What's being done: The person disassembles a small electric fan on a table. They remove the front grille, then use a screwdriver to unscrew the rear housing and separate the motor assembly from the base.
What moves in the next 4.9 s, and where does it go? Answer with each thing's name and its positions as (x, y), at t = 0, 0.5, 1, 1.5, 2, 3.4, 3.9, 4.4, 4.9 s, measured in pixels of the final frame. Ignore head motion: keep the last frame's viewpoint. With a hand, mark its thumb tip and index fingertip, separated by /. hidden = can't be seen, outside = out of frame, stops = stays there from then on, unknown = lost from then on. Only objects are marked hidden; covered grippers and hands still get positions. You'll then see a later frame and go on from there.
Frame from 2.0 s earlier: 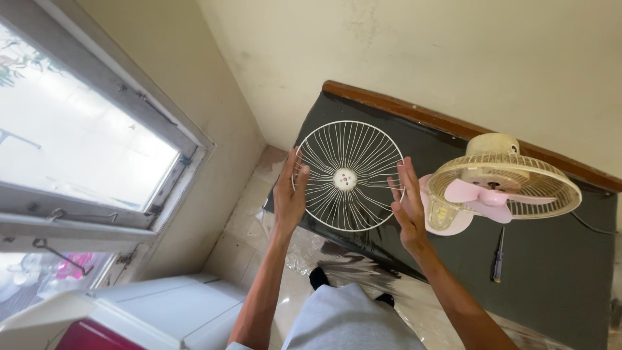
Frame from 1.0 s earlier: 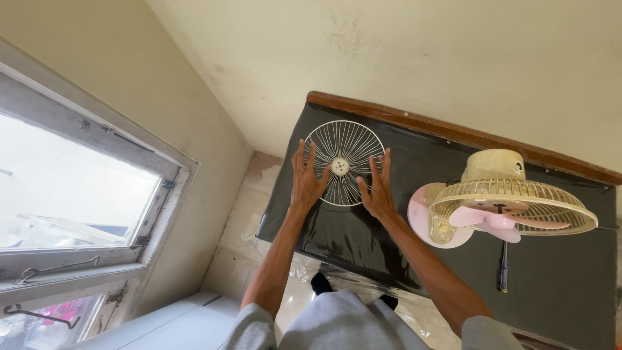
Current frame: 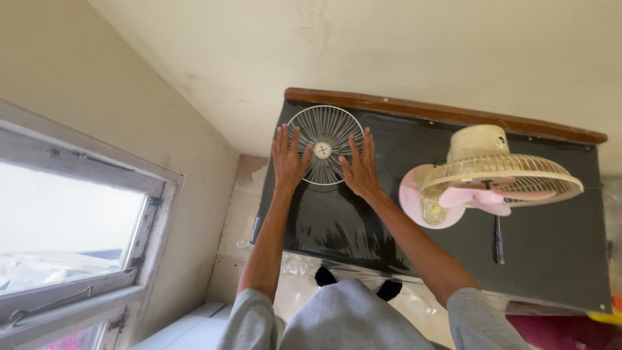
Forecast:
left hand: (311, 147)/(296, 127) (327, 176)/(318, 157) (437, 222)/(437, 203) (485, 226)/(474, 191) (499, 216)/(513, 197) (475, 196)/(471, 168) (471, 174)/(473, 149) (471, 143)/(479, 135) (469, 143)/(476, 137)
right hand: (341, 156)/(350, 133) (375, 228)/(382, 203) (514, 239)/(530, 226) (529, 228)/(559, 212) (523, 216)/(527, 210) (563, 219)/(577, 187) (552, 230)/(567, 195) (559, 235)/(569, 211) (554, 237)/(559, 211)

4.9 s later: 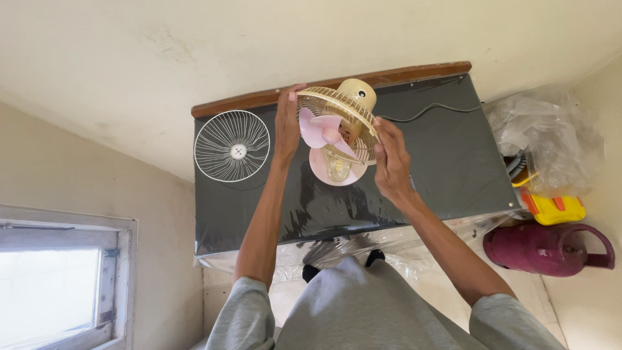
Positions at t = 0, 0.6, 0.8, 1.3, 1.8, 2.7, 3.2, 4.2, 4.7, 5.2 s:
cream table fan with pink blades: (338, 126) (335, 126) (334, 126) (334, 126) (333, 129) (340, 123) (341, 115) (339, 118) (347, 115) (343, 112)
left hand: (290, 93)/(305, 88) (281, 110)/(285, 95) (284, 127)/(278, 112) (326, 176)/(317, 158) (336, 180)/(320, 157) (318, 172)/(326, 150) (312, 160)/(320, 140) (335, 133)/(325, 112) (322, 122)/(314, 99) (304, 101)/(312, 110)
right hand: (377, 144)/(374, 122) (382, 139)/(382, 114) (396, 132)/(388, 109) (365, 148)/(363, 141) (339, 158)/(337, 145) (346, 169)/(346, 152) (350, 164)/(353, 147) (371, 103)/(369, 83) (374, 116)/(384, 95) (351, 140)/(382, 124)

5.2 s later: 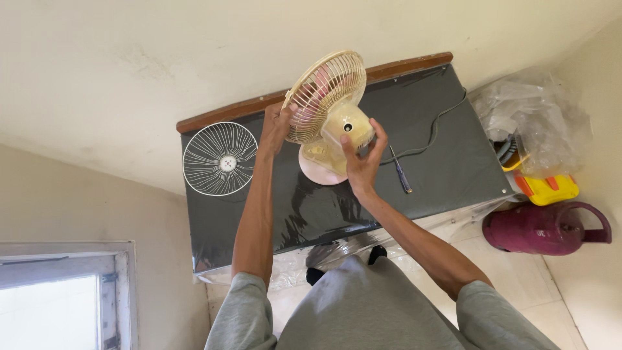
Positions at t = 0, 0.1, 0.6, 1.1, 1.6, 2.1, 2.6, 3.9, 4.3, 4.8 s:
cream table fan with pink blades: (333, 114) (335, 114) (335, 113) (336, 118) (344, 114) stops
left hand: (293, 106)/(301, 114) (294, 106)/(300, 115) (297, 107)/(305, 101) (309, 131)/(270, 131) (310, 117)/(284, 115) (310, 110)/(293, 100) (312, 112)/(292, 108) (308, 113)/(290, 111) (325, 129)/(292, 112) (348, 183)/(326, 160)
right hand: (343, 140)/(372, 121) (343, 139)/(374, 121) (346, 143)/(373, 124) (368, 95)/(374, 63) (363, 109)/(392, 71) (366, 112)/(400, 85) (368, 109)/(397, 77) (365, 107)/(394, 75) (374, 114)/(401, 81) (396, 167)/(397, 150)

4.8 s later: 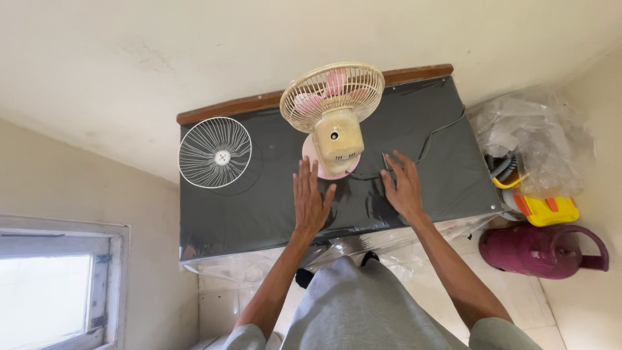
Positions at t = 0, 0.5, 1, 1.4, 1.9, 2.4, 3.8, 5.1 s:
blue-handled screwdriver: (386, 163) (388, 174) (387, 177) (388, 189) (388, 189) (388, 189) (391, 174) (356, 174)
left hand: (334, 185)/(314, 161) (337, 185)/(314, 161) (334, 169)/(307, 141) (329, 137)/(300, 104) (316, 108)/(297, 75) (307, 101)/(290, 73) (315, 152)/(296, 128) (327, 158)/(324, 111)
right hand: (383, 173)/(386, 157) (388, 191)/(387, 181) (385, 188)/(389, 180) (370, 126)/(382, 100) (356, 99)/(370, 66) (346, 89)/(357, 59) (390, 185)/(394, 167) (360, 173)/(358, 152)

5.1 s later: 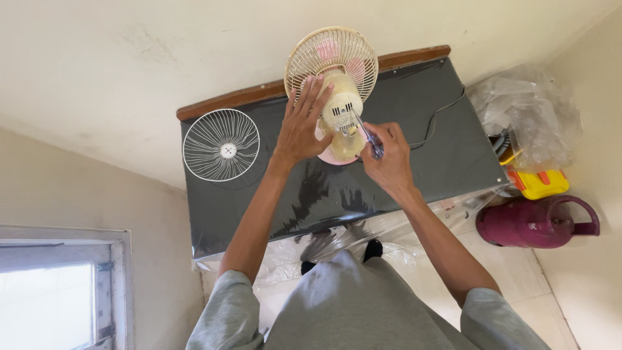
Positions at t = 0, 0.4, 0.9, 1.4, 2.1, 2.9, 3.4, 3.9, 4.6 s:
blue-handled screwdriver: (368, 137) (356, 129) (353, 125) (345, 118) (343, 113) (347, 123) (347, 129) (349, 131) (351, 133)
left hand: (334, 135)/(329, 86) (327, 131)/(332, 84) (334, 128)/(337, 84) (332, 128)/(341, 82) stops
right hand: (368, 145)/(366, 124) (359, 141)/(356, 122) (355, 138)/(354, 120) (351, 140)/(348, 121) (343, 126)/(343, 105) (355, 125)/(344, 113) (351, 127)/(346, 115) (354, 126)/(346, 113) (355, 131)/(347, 117)

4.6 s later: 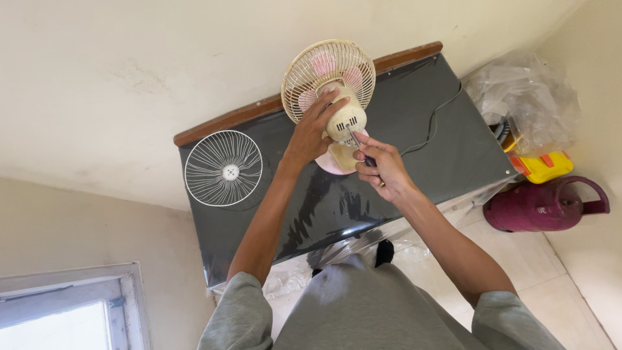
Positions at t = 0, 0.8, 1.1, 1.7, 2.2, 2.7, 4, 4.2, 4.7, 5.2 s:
blue-handled screwdriver: (364, 155) (359, 152) (360, 140) (352, 133) (360, 139) (362, 148) (352, 152) (347, 147) (349, 150) (356, 146)
right hand: (364, 148)/(353, 132) (359, 145)/(352, 133) (361, 144)/(354, 129) (350, 159)/(355, 134) (365, 149)/(361, 140) (355, 149)/(365, 143) (344, 160)/(352, 147) (343, 162)/(349, 150) (344, 163)/(350, 145) (361, 156)/(363, 137)

